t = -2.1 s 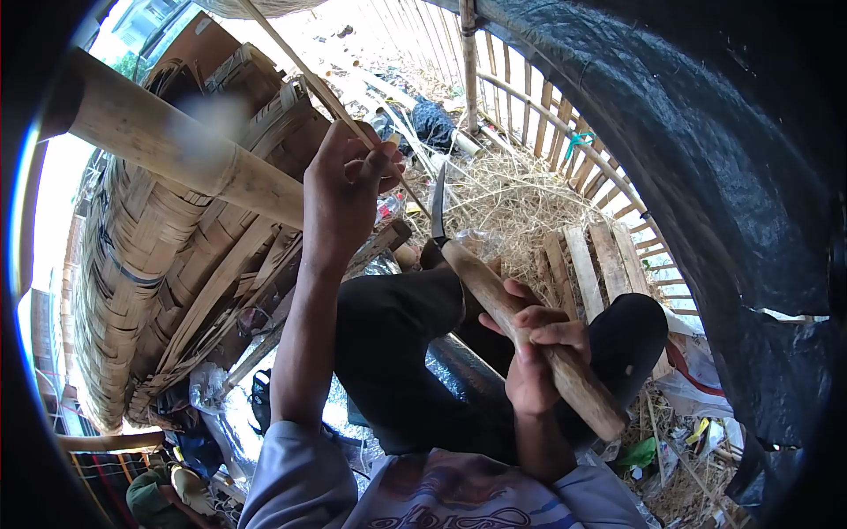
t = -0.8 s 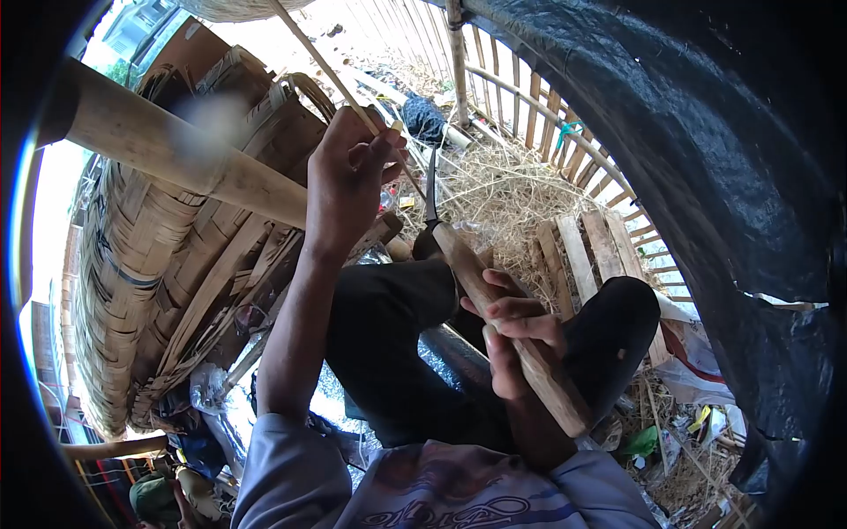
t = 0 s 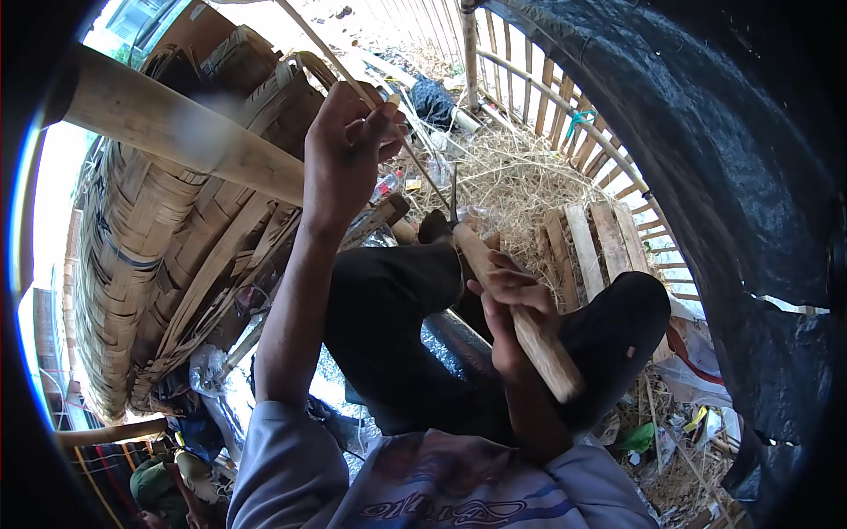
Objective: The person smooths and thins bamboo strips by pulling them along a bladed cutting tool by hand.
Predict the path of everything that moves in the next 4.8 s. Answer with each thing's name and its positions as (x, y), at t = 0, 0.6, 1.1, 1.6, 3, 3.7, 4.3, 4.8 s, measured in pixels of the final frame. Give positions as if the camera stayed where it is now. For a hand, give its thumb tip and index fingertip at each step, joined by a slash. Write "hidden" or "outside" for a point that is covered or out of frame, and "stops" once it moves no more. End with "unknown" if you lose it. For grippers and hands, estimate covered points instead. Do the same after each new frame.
thin bamboo strip: (371, 104) (385, 108) (385, 118) (382, 122) (390, 130) (382, 125) (375, 125) (372, 127)
curved knife with wooden handle: (504, 294) (500, 290) (503, 285) (505, 282) (503, 281) (510, 278) (518, 269) (514, 270)
right hand: (486, 300)/(500, 292) (484, 287)/(495, 285) (488, 277)/(496, 275) (493, 274)/(499, 271) (488, 275)/(492, 272) (491, 273)/(497, 270) (508, 269)/(513, 265) (501, 272)/(507, 269)

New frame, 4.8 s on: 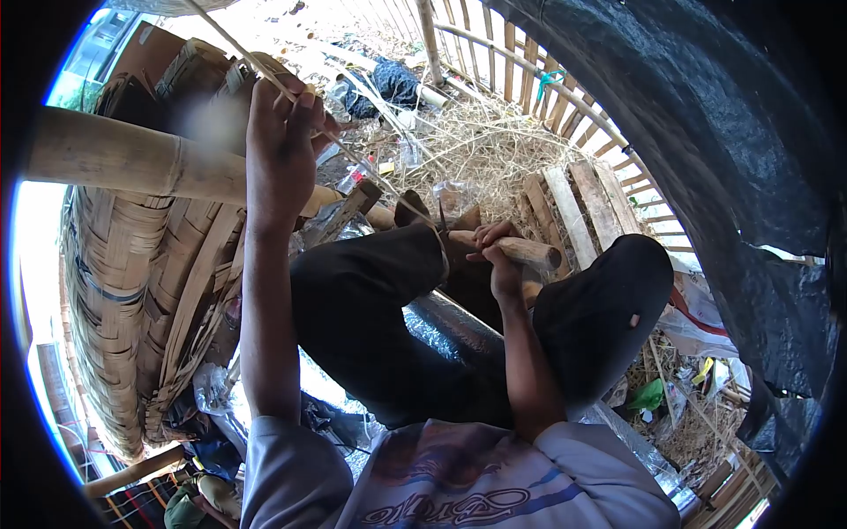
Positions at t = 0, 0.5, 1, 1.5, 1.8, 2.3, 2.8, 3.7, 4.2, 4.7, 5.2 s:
curved knife with wooden handle: (494, 243) (490, 248) (491, 250) (489, 251) (494, 245) (494, 247) (487, 246) (502, 247) (491, 249) (505, 256) (512, 264)
left hand: (308, 95)/(307, 90) (300, 100)/(297, 94) (293, 98)/(294, 95) (301, 93)/(302, 91) (300, 93)/(301, 91) (305, 92)/(306, 89) (308, 88)/(315, 90) (304, 92)/(309, 96) (304, 96)/(308, 99) (321, 94)/(323, 93) (319, 103)/(324, 97)
right hand: (480, 247)/(486, 243) (476, 249)/(482, 243) (474, 249)/(479, 245) (469, 253)/(473, 248) (479, 243)/(485, 239) (474, 245)/(478, 242) (459, 252)/(462, 250) (489, 242)/(497, 233) (467, 248)/(469, 247) (491, 249)/(498, 245) (502, 258)/(505, 251)

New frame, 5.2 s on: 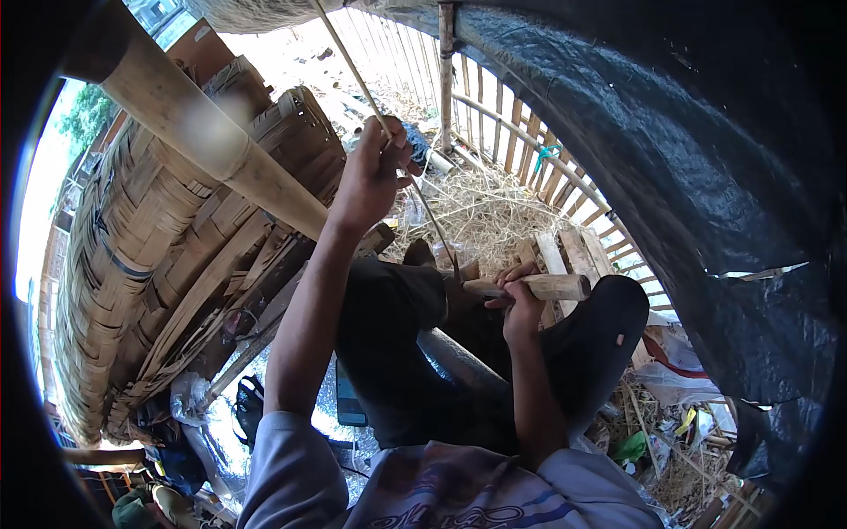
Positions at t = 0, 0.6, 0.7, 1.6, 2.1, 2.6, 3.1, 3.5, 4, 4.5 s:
thin bamboo strip: (393, 143) (409, 140) (410, 139) (461, 99) (446, 56) outside (440, 60) (453, 97) (473, 148) (473, 168)
curved knife with wooden handle: (516, 287) (525, 286) (536, 282) (579, 225) (629, 255) (628, 249) (590, 221) (595, 231) (590, 234) (587, 236)
left hand: (400, 137)/(402, 134) (420, 142)/(424, 142) (421, 142)/(425, 140) (469, 147)/(467, 134) (466, 75)/(475, 71) outside (462, 55)/(482, 51) (474, 101)/(491, 101) (507, 162)/(503, 171) (503, 184)/(511, 176)
right hand: (509, 283)/(511, 276) (516, 278)/(520, 272) (531, 276)/(536, 270) (572, 218)/(577, 207) (630, 236)/(630, 231) (636, 223)/(635, 225) (592, 198)/(591, 201) (591, 206)/(590, 212) (586, 209)/(586, 215) (579, 213)/(580, 215)

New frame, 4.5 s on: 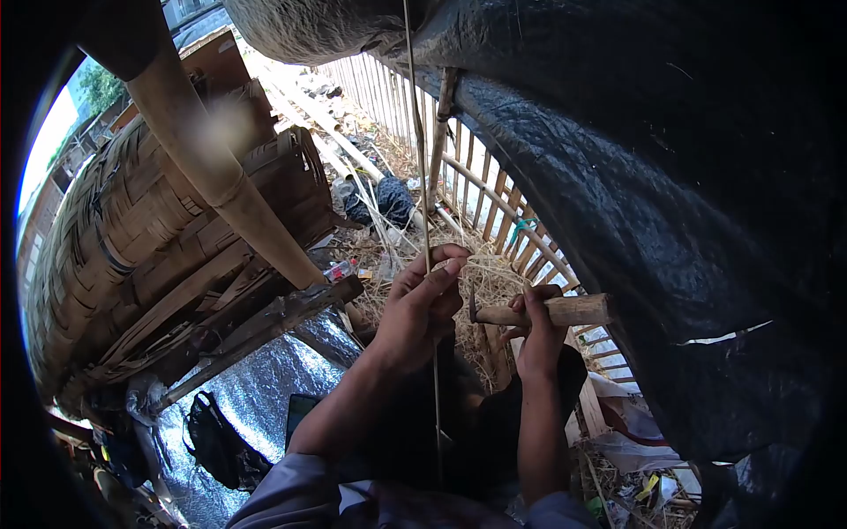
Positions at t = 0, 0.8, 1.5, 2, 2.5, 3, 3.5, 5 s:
thin bamboo strip: (427, 245) (422, 249) (472, 280) (487, 283) (486, 283) (487, 284) (487, 284) (457, 283)
curved knife with wooden handle: (533, 313) (526, 313) (516, 314) (506, 309) (508, 308) (509, 307) (515, 304) (545, 313)
left hand: (451, 263)/(460, 255) (436, 261)/(459, 261) (485, 309)/(508, 296) (503, 326)/(514, 295) (497, 329)/(512, 295) (494, 339)/(516, 303) (497, 338)/(513, 297) (500, 319)/(508, 312)
right hand: (528, 292)/(530, 293) (520, 291)/(521, 296) (520, 306)/(517, 292) (526, 307)/(520, 299) (526, 304)/(521, 304) (528, 313)/(525, 300) (533, 310)/(526, 292) (508, 321)/(528, 305)

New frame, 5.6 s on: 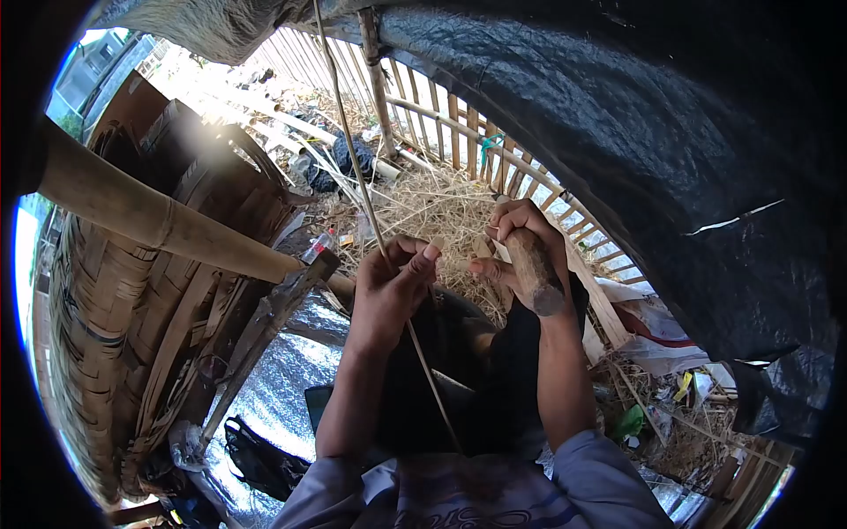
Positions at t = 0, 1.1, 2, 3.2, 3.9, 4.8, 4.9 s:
thin bamboo strip: (377, 234) (349, 203) (386, 146) (397, 196) (419, 211) (424, 213) (422, 219)
curved knife with wooden handle: (521, 250) (503, 251) (481, 276) (473, 285) (482, 276) (473, 270) (467, 271)
left hand: (433, 246)/(430, 260) (350, 215)/(374, 193) (387, 159)/(397, 145) (384, 167)/(394, 155) (421, 207)/(429, 226) (428, 223)/(407, 198) (400, 250)/(372, 211)
right hand: (469, 269)/(500, 239) (461, 257)/(478, 245) (441, 286)/(452, 266) (437, 301)/(448, 295) (449, 282)/(457, 278) (447, 278)/(449, 275) (442, 273)/(444, 270)

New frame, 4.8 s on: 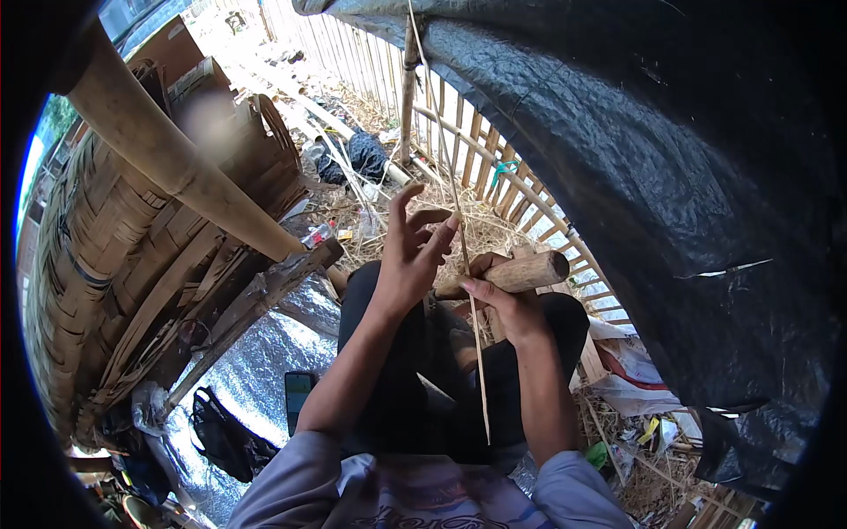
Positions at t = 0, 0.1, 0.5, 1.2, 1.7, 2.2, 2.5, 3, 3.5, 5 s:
thin bamboo strip: (458, 218) (455, 223) (433, 288) (342, 176) (345, 158) (372, 171) (381, 178) (381, 184) (371, 183) (385, 174)
curved knife with wooden handle: (492, 278) (486, 278) (457, 268) (546, 272) (547, 270) (534, 264) (525, 261) (504, 262) (500, 263) (494, 276)
left hand: (463, 227)/(444, 201) (431, 247)/(413, 206) (459, 347)/(463, 327) unknown
right hand: (468, 281)/(469, 278) (464, 275)/(465, 273) (436, 264)/(438, 265) (530, 253)/(532, 257) (527, 253)/(529, 257) (506, 254)/(513, 251) (502, 248)/(503, 251) (477, 257)/(489, 258) (469, 261)/(486, 259) (515, 263)/(512, 255)

